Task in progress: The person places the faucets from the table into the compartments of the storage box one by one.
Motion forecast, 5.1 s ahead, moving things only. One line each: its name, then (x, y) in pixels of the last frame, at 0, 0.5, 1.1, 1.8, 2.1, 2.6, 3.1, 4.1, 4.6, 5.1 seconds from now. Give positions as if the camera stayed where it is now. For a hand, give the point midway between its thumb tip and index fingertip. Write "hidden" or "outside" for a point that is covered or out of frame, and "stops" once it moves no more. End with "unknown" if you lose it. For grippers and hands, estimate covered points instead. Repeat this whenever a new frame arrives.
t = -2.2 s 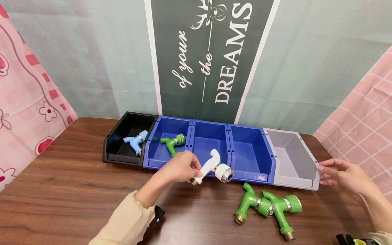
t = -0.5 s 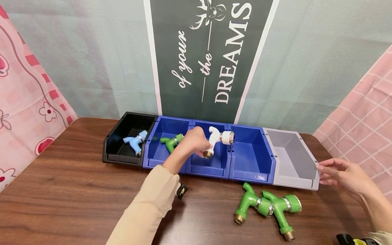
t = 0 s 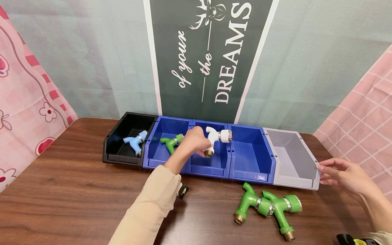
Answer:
white faucet: (215, 138) (214, 137) (215, 138) (214, 138) (213, 137) (214, 146) (212, 153) (207, 153) stops
left hand: (209, 146) (210, 146) (211, 146) (212, 147) (212, 146) (213, 147) (212, 146) (210, 148) (196, 147) (170, 146)

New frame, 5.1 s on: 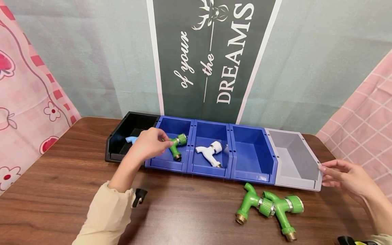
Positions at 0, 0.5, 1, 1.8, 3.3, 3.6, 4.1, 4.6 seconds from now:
left hand: (172, 146) (145, 143) (125, 140) (108, 139) stops
right hand: (329, 169) (329, 170) (329, 169) (329, 170) (329, 170) (331, 168) (330, 170) (324, 177)

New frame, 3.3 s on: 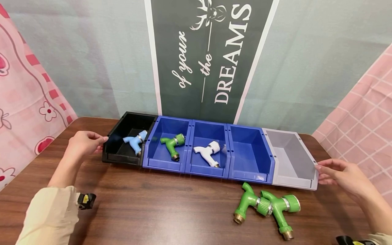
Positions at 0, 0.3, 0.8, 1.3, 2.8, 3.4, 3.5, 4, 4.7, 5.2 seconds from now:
right hand: (325, 169) (327, 167) (326, 169) (320, 176) (304, 198) (302, 201) stops

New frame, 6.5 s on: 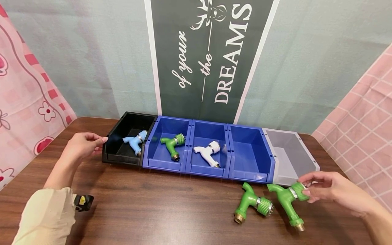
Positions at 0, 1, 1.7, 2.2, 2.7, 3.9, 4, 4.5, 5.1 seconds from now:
long green faucet: (287, 199) (281, 186) (271, 174) (265, 165) (264, 157) (247, 144) (247, 145) (243, 147) (241, 150)
right hand: (310, 190) (303, 176) (291, 165) (282, 156) (281, 147) (262, 134) (261, 134) (256, 137) (251, 143)

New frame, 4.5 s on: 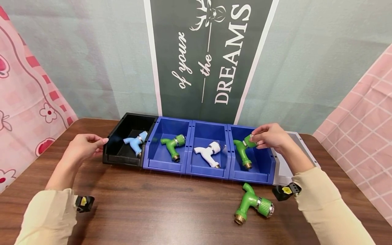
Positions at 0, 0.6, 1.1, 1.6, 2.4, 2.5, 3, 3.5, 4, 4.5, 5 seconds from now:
right hand: (256, 138) (252, 143) (253, 141) (257, 141) (263, 142) (264, 143) (267, 149) (271, 157) (272, 173) (273, 188) (274, 200)

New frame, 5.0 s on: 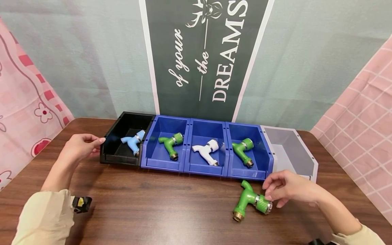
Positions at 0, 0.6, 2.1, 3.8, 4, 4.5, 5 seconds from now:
green faucet: (249, 198) (249, 198) (252, 198) (256, 194) (257, 193) (259, 191) (263, 188)
right hand: (272, 197) (271, 205) (275, 196) (277, 187) (278, 186) (279, 184) (284, 179)

